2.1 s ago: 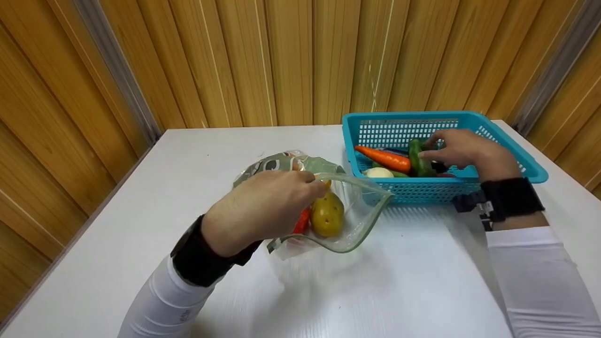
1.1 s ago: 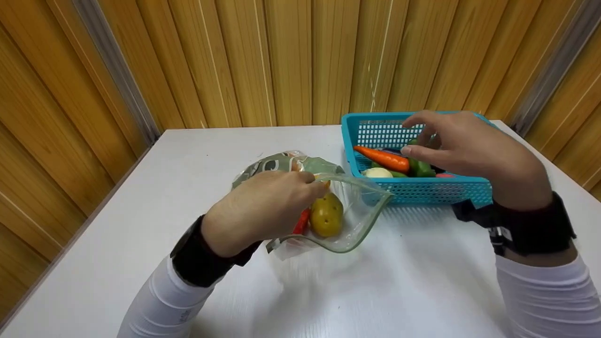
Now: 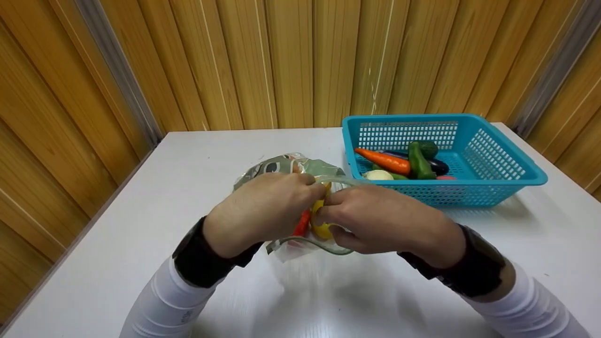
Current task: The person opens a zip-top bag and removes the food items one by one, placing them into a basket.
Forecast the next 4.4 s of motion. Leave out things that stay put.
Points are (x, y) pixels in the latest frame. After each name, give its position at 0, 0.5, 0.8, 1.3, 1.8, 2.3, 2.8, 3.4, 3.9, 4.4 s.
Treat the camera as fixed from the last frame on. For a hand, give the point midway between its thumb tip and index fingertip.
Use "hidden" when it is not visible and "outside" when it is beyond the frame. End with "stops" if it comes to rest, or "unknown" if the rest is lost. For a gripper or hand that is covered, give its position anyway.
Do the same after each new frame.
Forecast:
red bell pepper: (301, 223) (301, 223) (301, 223) (303, 230) (305, 235) (314, 228) (326, 230) (339, 230) (347, 225) (360, 200)
left hand: (307, 210) (311, 213) (307, 213) (312, 221) (311, 220) (309, 219) (309, 215) (314, 209) stops
right hand: (332, 232) (316, 235) (314, 223) (300, 229) (295, 242) (309, 234) (322, 242) (336, 244) (340, 243) (350, 218)

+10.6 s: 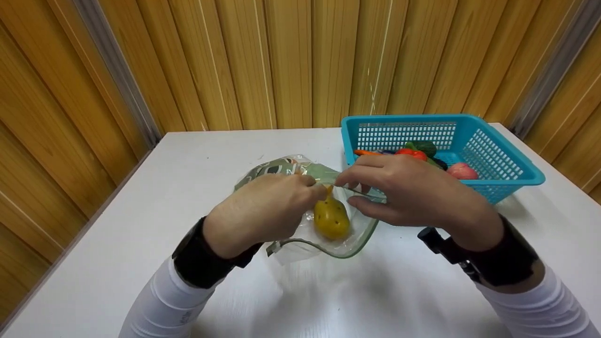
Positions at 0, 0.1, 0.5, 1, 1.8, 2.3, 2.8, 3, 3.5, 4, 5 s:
yellow potato with dark spots: (332, 219) (332, 219) (332, 219) (332, 219) (322, 221) (319, 223) (322, 227) (322, 228) (322, 224) (330, 217) (373, 200)
right hand: (350, 200) (351, 203) (347, 224) (333, 222) (327, 218) (315, 224) (318, 233) (320, 232) (319, 230) (327, 228) (362, 222)

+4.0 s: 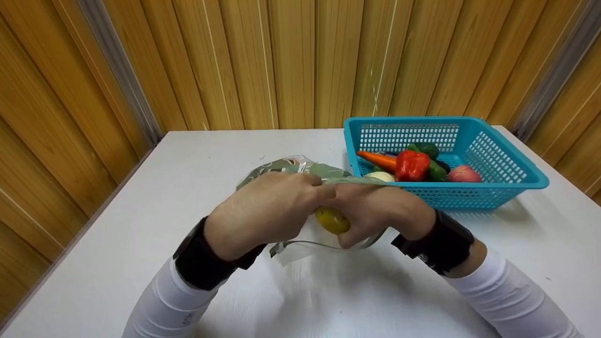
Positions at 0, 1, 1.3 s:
yellow potato with dark spots: (332, 219) (377, 202) (386, 179)
right hand: (329, 230) (365, 224) (375, 199)

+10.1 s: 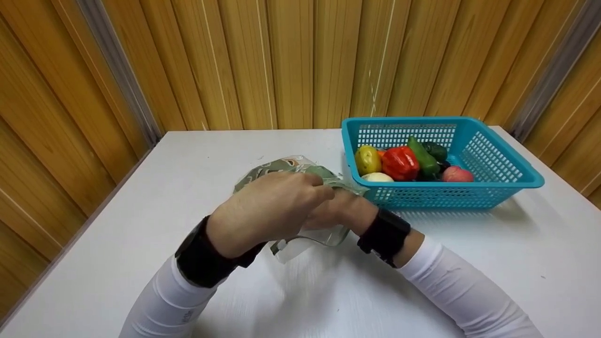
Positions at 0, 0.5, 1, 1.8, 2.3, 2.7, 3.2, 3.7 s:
smooth dark red bell pepper: hidden hidden hidden (311, 224) (317, 222) (323, 219) (330, 205) (341, 193)
left hand: (312, 212) (322, 216) (312, 213) (312, 212) (312, 209) (314, 202) (310, 196) (302, 193)

